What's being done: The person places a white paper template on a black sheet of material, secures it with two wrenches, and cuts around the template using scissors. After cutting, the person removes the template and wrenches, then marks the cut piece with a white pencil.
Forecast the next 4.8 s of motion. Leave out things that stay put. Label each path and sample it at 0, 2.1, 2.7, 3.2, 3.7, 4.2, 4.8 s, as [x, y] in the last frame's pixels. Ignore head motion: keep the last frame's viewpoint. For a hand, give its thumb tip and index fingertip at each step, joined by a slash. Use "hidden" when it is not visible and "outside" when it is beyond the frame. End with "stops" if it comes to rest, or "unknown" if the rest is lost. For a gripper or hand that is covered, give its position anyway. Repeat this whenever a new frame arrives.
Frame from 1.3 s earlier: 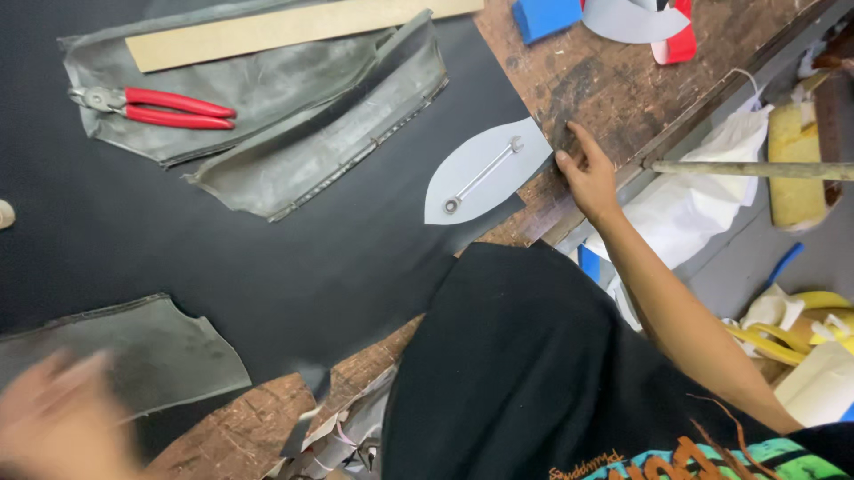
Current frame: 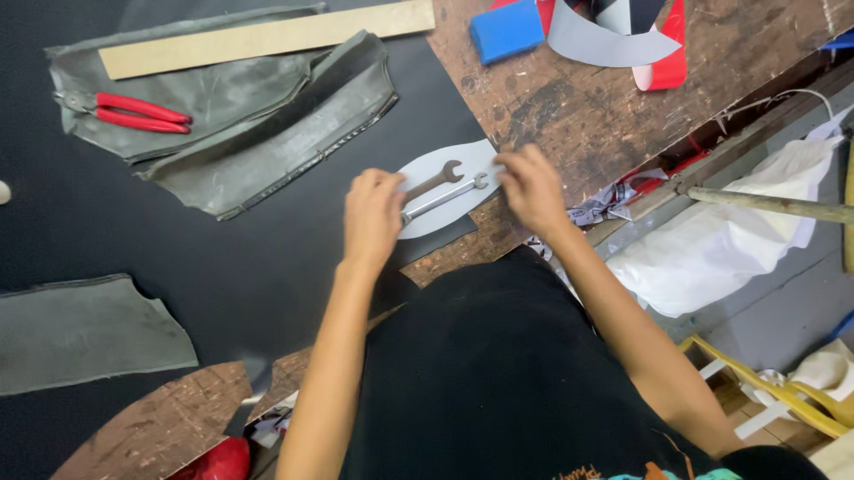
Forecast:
white leaf-shaped paper template: [447, 188] [439, 192] [427, 191] stops
black-handled scissors: hidden hidden [424, 202] [583, 154] [590, 114] [570, 123] [555, 133]
left hand: [399, 196]/[402, 181] [135, 161]/[143, 160] [406, 203]/[409, 191] [512, 206]/[498, 201] [519, 183]/[517, 176] [519, 173]/[528, 171] [520, 177]/[529, 172]
right hand: [500, 177]/[498, 162] [479, 182]/[482, 172] [519, 205]/[489, 221] [650, 116]/[630, 129] [673, 60]/[631, 83] [644, 73]/[602, 91] [627, 82]/[589, 102]

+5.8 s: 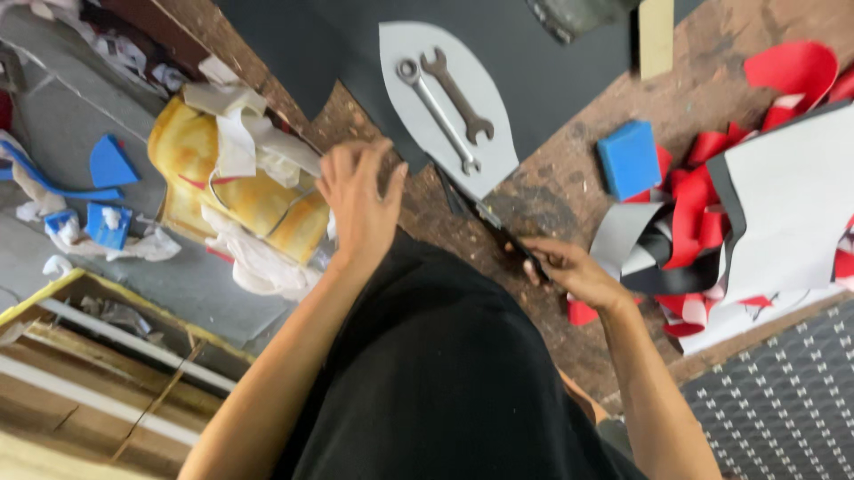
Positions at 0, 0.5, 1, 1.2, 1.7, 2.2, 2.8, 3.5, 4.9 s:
black-handled scissors: [490, 219] [483, 216] [473, 208] [462, 201] [444, 200] [434, 203] [407, 210] [395, 214] [535, 229]
left hand: [406, 173]/[389, 145] [409, 162]/[372, 101] [403, 153]/[362, 83] [398, 150]/[360, 78] [399, 156]/[363, 84] [390, 157]/[365, 90] [340, 159]/[362, 107] [312, 168]/[362, 111] [461, 175]/[458, 71]
right hand: [531, 268]/[512, 247] [506, 264]/[495, 243] [498, 256]/[487, 237] [486, 251]/[475, 233] [460, 251]/[453, 232] [440, 249]/[434, 227] [402, 249]/[400, 228] [386, 240]/[386, 221] [555, 281]/[539, 265]

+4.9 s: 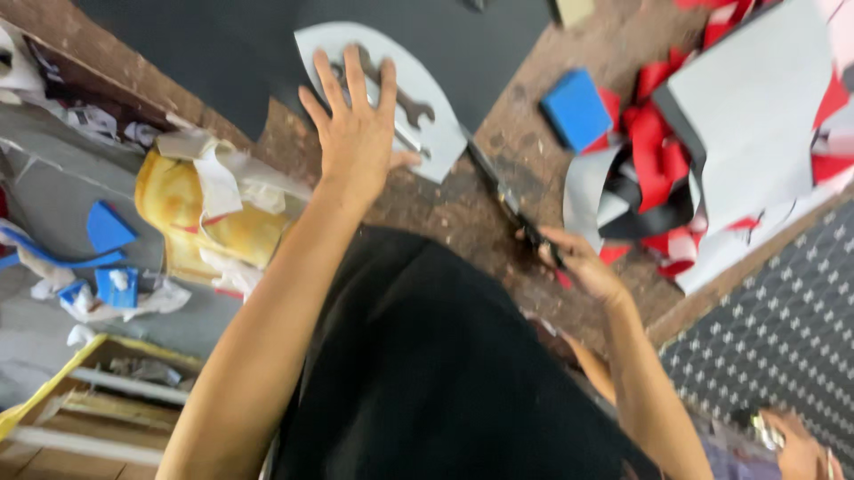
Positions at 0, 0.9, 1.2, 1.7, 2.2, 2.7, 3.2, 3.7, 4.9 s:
black-handled scissors: [507, 200] [492, 188] [490, 177] [494, 162] [496, 141] [491, 120] [485, 107] [489, 80] [423, 9]
left hand: [417, 164]/[385, 61] [420, 165]/[387, 63] [421, 167]/[389, 64] [425, 170]/[392, 67] [425, 172]/[388, 71] [427, 175]/[391, 75] [431, 175]/[396, 77] stops
right hand: [537, 248]/[520, 235] [515, 244]/[500, 229] [516, 237]/[501, 222] [528, 216]/[512, 204] [541, 193]/[522, 181] [547, 174]/[520, 160] [548, 151]/[524, 146] [571, 121]/[536, 108] [541, 7]/[505, 10]

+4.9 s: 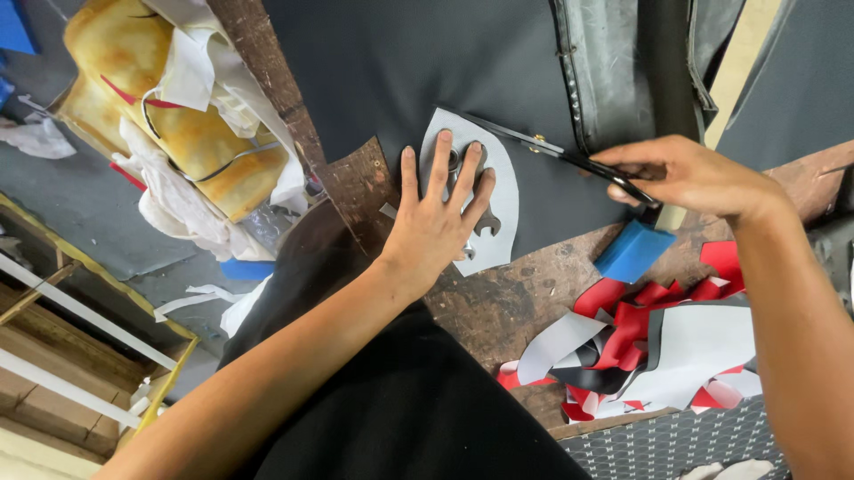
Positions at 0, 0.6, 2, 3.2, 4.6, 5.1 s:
white leaf-shaped paper template: [468, 189] [471, 189] [474, 190] [474, 190] [460, 193] [519, 180]
silver combination wrench: [467, 239] [467, 239] [467, 239] [439, 218] [545, 306] [545, 306]
rusty open-end wrench: [479, 204] [479, 204] [479, 204] [493, 200] [499, 16] [499, 16]
black-handled scissors: [550, 149] [522, 120] [565, 282] stops
left hand: [459, 256]/[489, 172] [456, 251]/[488, 165] [137, 155]/[115, 135] [454, 163]/[481, 164] [485, 153]/[522, 123] [479, 220]/[504, 190]
right hand: [622, 193]/[593, 167] [597, 154]/[565, 132] unknown

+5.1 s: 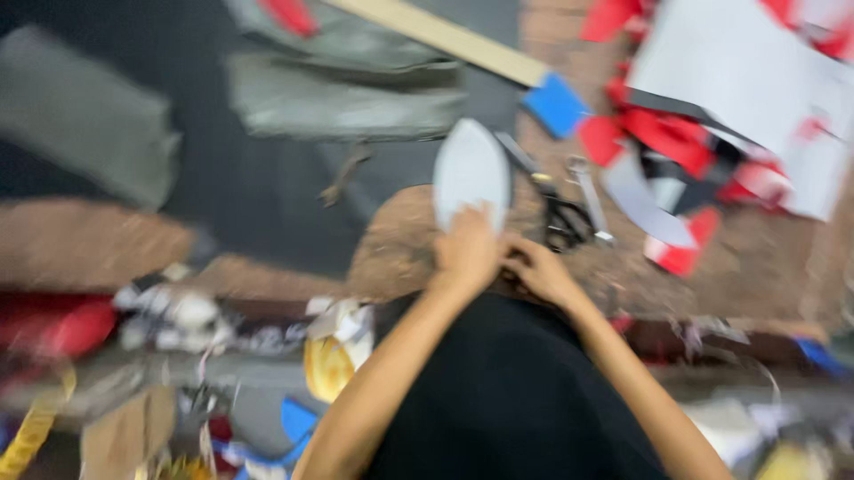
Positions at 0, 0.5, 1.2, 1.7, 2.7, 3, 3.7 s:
white leaf-shaped paper template: [471, 184] [472, 189] [476, 187] [486, 196] [484, 196] [484, 201] [470, 202]
long worn gray leather panel: [344, 97] [344, 97] [353, 103] [351, 147] outside stops
left hand: [488, 225]/[477, 197] [466, 231]/[458, 212] [339, 112]/[333, 72] [319, 166]/[331, 147] [148, 104]/[114, 95] [205, 87]/[165, 64] [338, 158]/[360, 128]
right hand: [506, 263]/[504, 253] [516, 231]/[512, 228] [443, 209]/[443, 189] [461, 212]/[463, 201] [425, 213]/[429, 185] [486, 245]/[500, 218] [541, 292]/[548, 285]

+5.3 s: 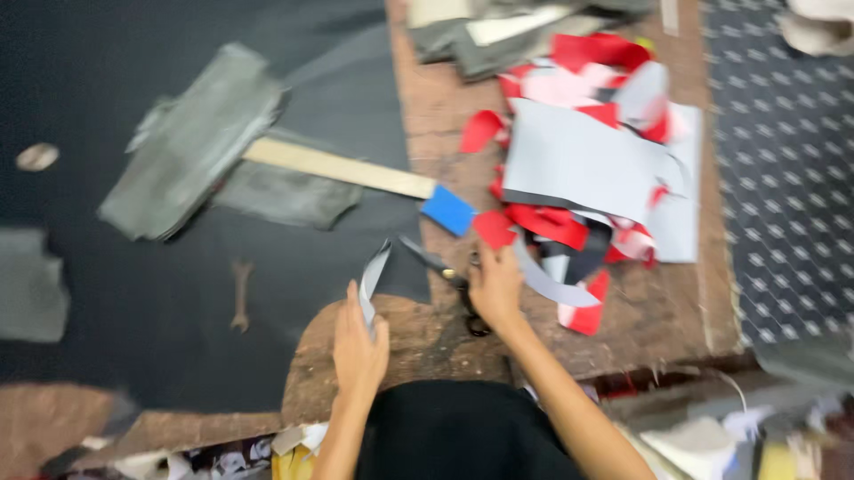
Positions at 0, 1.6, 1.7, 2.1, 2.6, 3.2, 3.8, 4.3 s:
white leaf-shaped paper template: [371, 287] [388, 296] [389, 298] [388, 289] [392, 284] [379, 275] [368, 279] [370, 279]
white pencil: hidden hidden hidden [490, 342] [482, 334] [482, 338] [449, 369] [448, 362]
black leaf-shaped piece: [382, 267] [419, 282] [419, 278] [417, 285] [414, 295] [412, 305] [391, 308] [393, 309]
left hand: [380, 320]/[351, 283] [406, 325]/[381, 312] [424, 332]/[400, 309] [407, 332]/[400, 289] [417, 330]/[418, 306] [392, 315]/[383, 285] [381, 317]/[392, 315] [383, 320]/[393, 319]

